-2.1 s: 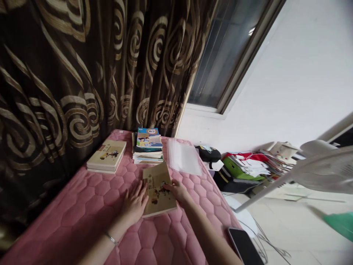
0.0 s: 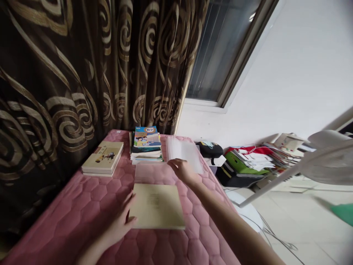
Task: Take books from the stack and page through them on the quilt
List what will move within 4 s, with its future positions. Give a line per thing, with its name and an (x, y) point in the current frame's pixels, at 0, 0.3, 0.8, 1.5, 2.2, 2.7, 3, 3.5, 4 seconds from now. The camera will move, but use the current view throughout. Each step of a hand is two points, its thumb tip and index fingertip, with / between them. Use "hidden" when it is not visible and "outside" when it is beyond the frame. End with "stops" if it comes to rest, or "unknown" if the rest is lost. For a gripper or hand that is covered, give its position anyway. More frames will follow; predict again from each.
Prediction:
clear plastic book cover: (156, 174) (150, 164) (152, 170) (156, 174) stops
left hand: (131, 215)/(134, 193) (131, 217)/(136, 197) (131, 216)/(136, 197) (134, 216)/(139, 199) (135, 222)/(143, 208) (135, 213)/(141, 208) (135, 199)/(137, 199) (142, 182)/(140, 183) (142, 170)/(139, 173)
right hand: (169, 163)/(166, 165) (162, 154)/(161, 156) (162, 157)/(160, 154) (171, 226)/(164, 212) (170, 224)/(164, 216) (172, 216)/(166, 214) (173, 203)/(170, 206) (145, 191)/(142, 182) (142, 197)/(140, 185)

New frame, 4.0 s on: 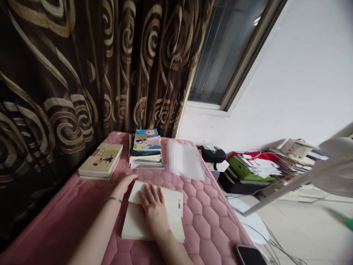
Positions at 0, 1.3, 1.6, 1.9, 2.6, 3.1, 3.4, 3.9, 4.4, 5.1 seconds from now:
left hand: (140, 175)/(138, 177) (138, 184)/(137, 177) (138, 183)/(137, 176) (138, 182)/(137, 176) (141, 185)/(136, 176) stops
right hand: (139, 204)/(138, 192) (169, 187)/(177, 177) (169, 185)/(177, 178) (169, 185)/(176, 178) (171, 184)/(175, 177) (171, 185)/(175, 185) (171, 184)/(175, 182) (173, 182)/(173, 181) (170, 187)/(173, 185) (175, 187)/(176, 195)

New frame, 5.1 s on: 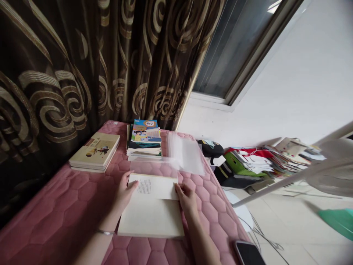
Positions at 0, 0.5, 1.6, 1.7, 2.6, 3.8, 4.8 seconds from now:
left hand: (138, 181)/(133, 172) (138, 180)/(133, 173) (131, 182)/(130, 190) (131, 181)/(130, 190) (131, 182)/(130, 190) (133, 182)/(130, 190) (135, 181)/(135, 187)

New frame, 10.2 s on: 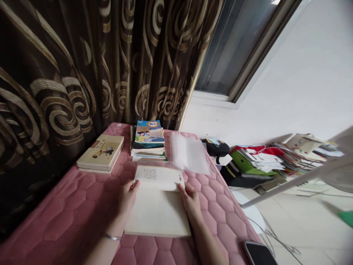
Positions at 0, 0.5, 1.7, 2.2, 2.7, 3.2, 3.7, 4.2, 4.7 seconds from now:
right hand: (179, 185)/(180, 191) (179, 185)/(178, 189) (179, 182)/(179, 188) (179, 184)/(178, 187) (179, 182)/(178, 187) (180, 182)/(179, 188) (180, 182)/(179, 188) (179, 183)/(177, 185) (179, 183)/(177, 184)

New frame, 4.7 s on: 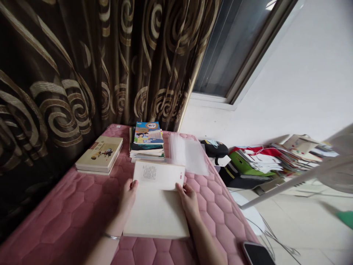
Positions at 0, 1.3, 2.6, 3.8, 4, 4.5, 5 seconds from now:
left hand: (138, 181)/(135, 187) (139, 180)/(138, 178) (140, 180)/(139, 183) (139, 181)/(137, 186) stops

